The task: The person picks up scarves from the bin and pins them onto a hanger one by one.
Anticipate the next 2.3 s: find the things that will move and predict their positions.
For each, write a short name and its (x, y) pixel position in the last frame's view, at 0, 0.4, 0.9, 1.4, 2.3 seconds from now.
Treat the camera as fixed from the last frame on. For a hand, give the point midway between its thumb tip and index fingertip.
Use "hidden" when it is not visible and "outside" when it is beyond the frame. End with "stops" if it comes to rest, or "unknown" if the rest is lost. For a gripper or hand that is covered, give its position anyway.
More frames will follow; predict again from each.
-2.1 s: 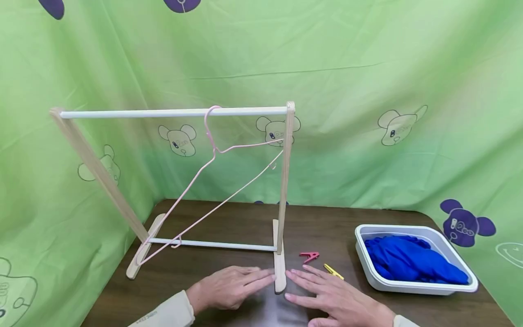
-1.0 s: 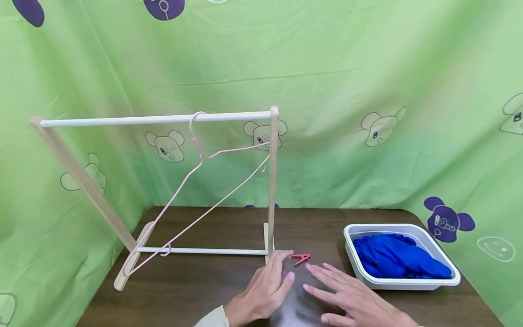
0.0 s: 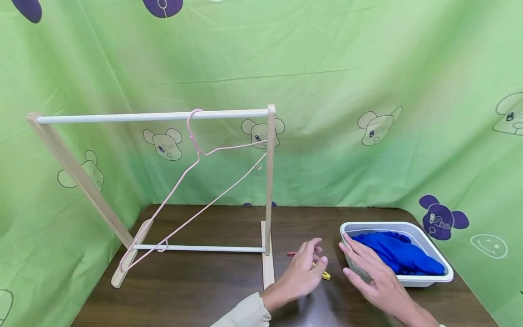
left hand: (338, 247) (351, 243) (354, 240) (359, 241) (364, 246)
right hand: (357, 260) (370, 251) (381, 247) (389, 244) (390, 236)

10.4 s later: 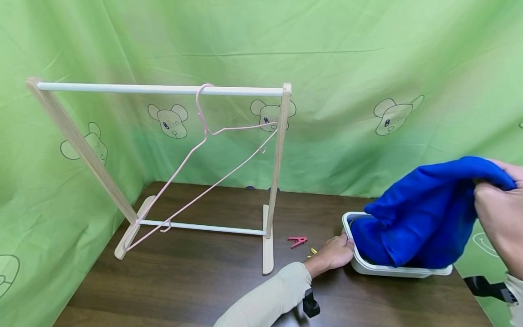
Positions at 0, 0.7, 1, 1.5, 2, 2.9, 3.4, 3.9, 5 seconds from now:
blue fringed scarf: (425, 213) (427, 210) (427, 208) (430, 208) (434, 207) (435, 202) (436, 201) (436, 199) (431, 194)
left hand: (367, 243) (368, 238) (368, 235) (367, 233) (365, 235) (351, 227) (349, 228) (346, 232) (331, 237)
right hand: (493, 177) (502, 174) (503, 170) (514, 167) outside (521, 169) outside outside (522, 150)

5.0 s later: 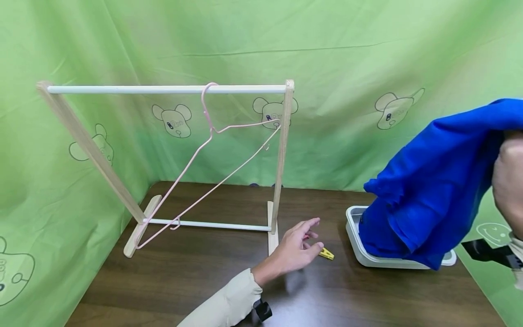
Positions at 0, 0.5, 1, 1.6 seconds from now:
blue fringed scarf: (433, 185) (428, 183) (424, 180) (419, 183)
left hand: (336, 231) (324, 232) (320, 233) (311, 232)

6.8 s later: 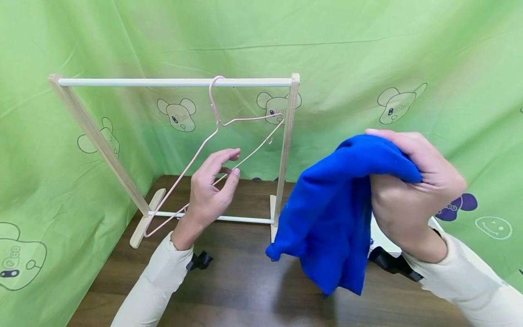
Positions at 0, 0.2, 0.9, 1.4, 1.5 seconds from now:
blue fringed scarf: hidden (319, 218) (300, 228) (290, 232) (289, 233)

